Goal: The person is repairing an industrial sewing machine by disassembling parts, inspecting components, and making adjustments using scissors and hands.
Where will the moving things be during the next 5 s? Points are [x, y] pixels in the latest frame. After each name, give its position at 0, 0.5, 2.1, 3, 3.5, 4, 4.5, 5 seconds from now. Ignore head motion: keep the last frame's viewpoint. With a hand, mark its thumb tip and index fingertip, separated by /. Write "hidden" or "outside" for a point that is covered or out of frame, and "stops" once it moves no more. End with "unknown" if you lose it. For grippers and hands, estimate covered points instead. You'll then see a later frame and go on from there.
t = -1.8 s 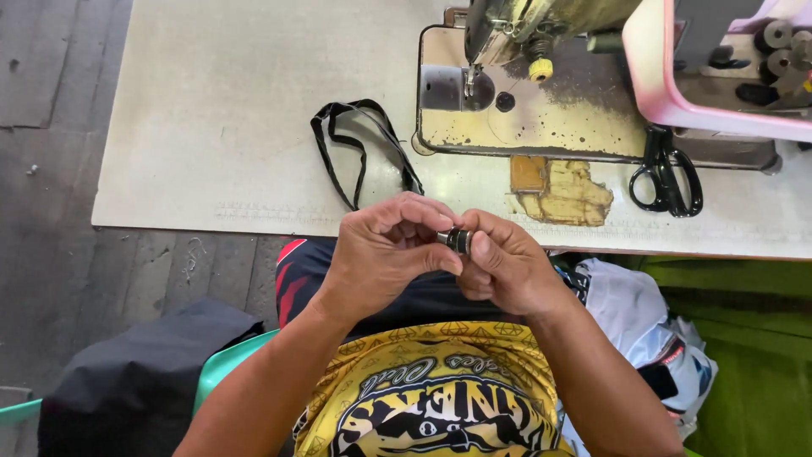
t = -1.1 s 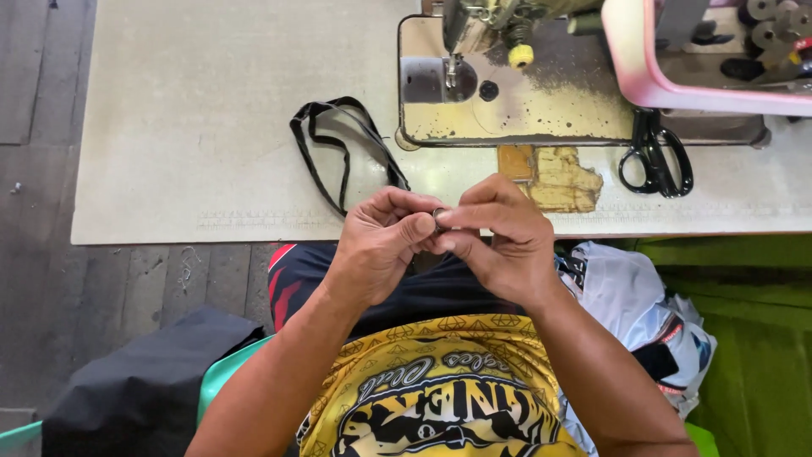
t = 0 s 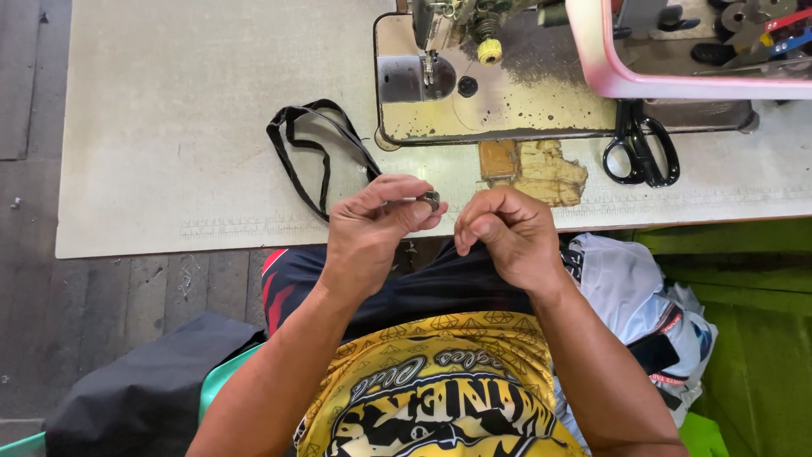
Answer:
metal bobbin case with bobbin: [429, 202] [424, 207] hidden [441, 273] [399, 215] [373, 178] hidden hidden
right hand: [471, 222]/[470, 223] [466, 179]/[472, 195] unknown

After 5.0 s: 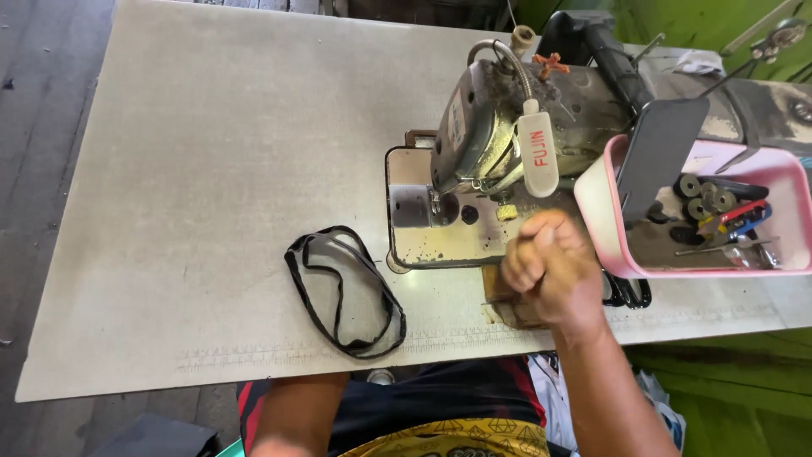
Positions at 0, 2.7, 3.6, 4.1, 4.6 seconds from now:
black scissors: [625, 289] [625, 289] [625, 289] [629, 292] [584, 328]
left hand: [355, 331]/[357, 310] [463, 319]/[460, 329] [458, 325]/[469, 332] [405, 240]/[401, 254] [418, 240]/[412, 263]
right hand: [545, 231]/[527, 233] [580, 414]/[558, 363] [526, 357]/[514, 361] [615, 302]/[629, 290] [615, 401]/[633, 360]

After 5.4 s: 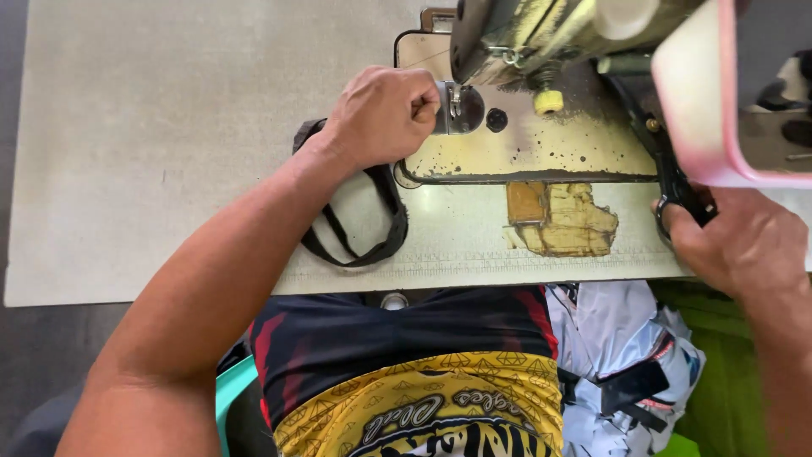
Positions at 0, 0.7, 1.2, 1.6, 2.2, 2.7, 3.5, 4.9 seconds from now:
black scissors: [662, 150] [632, 163] stops
right hand: [665, 210]/[696, 193] [473, 108]/[476, 116] [467, 104]/[458, 95] [470, 106]/[465, 96] [470, 106]/[466, 96] [468, 107]/[460, 95] stops

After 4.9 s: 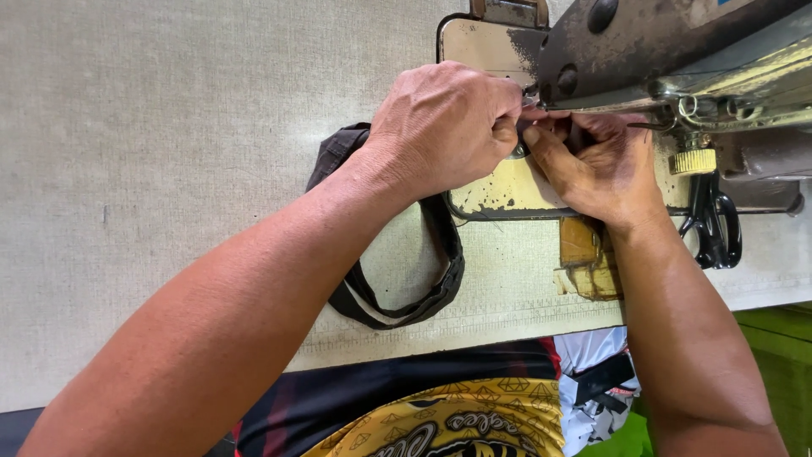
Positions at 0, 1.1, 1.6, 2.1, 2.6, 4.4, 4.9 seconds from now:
left hand: [481, 120]/[485, 141] [485, 117]/[489, 138] [485, 118]/[489, 138] [487, 118]/[492, 140] [486, 114]/[488, 140] [495, 106]/[487, 133] [513, 111]/[502, 143]
right hand: [527, 130]/[518, 123] [532, 132]/[521, 113] [532, 131]/[520, 113] [521, 127]/[519, 117] [523, 123]/[522, 118] [550, 115]/[571, 131] [576, 95]/[566, 114]

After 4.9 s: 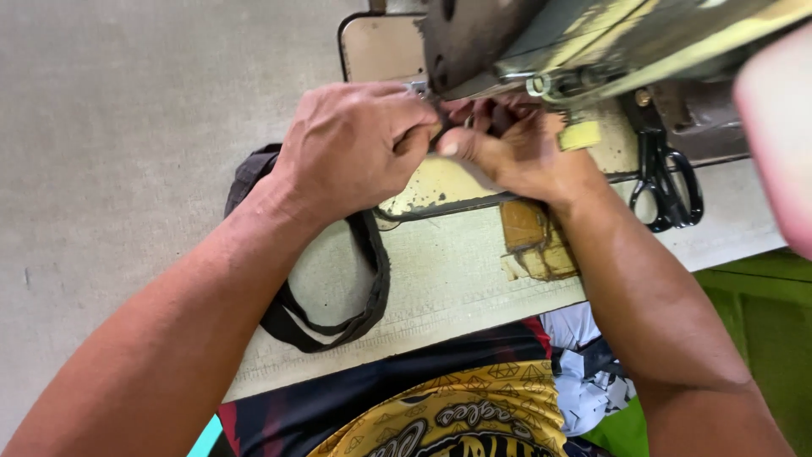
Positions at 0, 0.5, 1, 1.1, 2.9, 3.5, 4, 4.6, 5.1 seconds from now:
black scissors: [657, 159] [657, 159] [648, 203] [602, 307] [653, 165] stops
left hand: [416, 114]/[416, 148] [447, 162]/[444, 179] [442, 169]/[440, 189] [440, 170]/[436, 193] [397, 117]/[400, 146] [395, 119]/[403, 144] [396, 119]/[399, 145] [400, 116]/[405, 143] [411, 114]/[408, 139]
right hand: [489, 84]/[486, 105] [539, 169]/[551, 169] [653, 284]/[638, 276] [701, 415]/[630, 397] [455, 143]/[440, 133] [451, 120]/[440, 121] [449, 119]/[434, 116] [443, 127]/[434, 112] [443, 120]/[471, 137]

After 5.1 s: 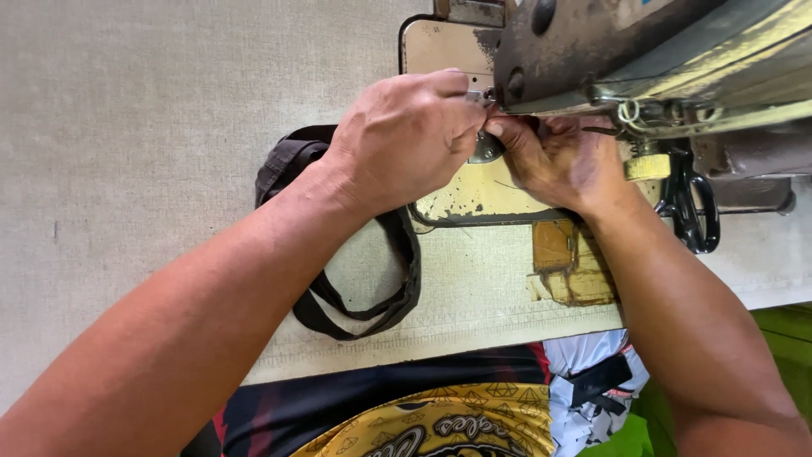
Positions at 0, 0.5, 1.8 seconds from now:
left hand: [467, 115]/[458, 139] [479, 152]/[487, 156] [591, 139]/[553, 121]
right hand: [492, 126]/[515, 147] [524, 181]/[518, 177] [563, 165]/[572, 172]

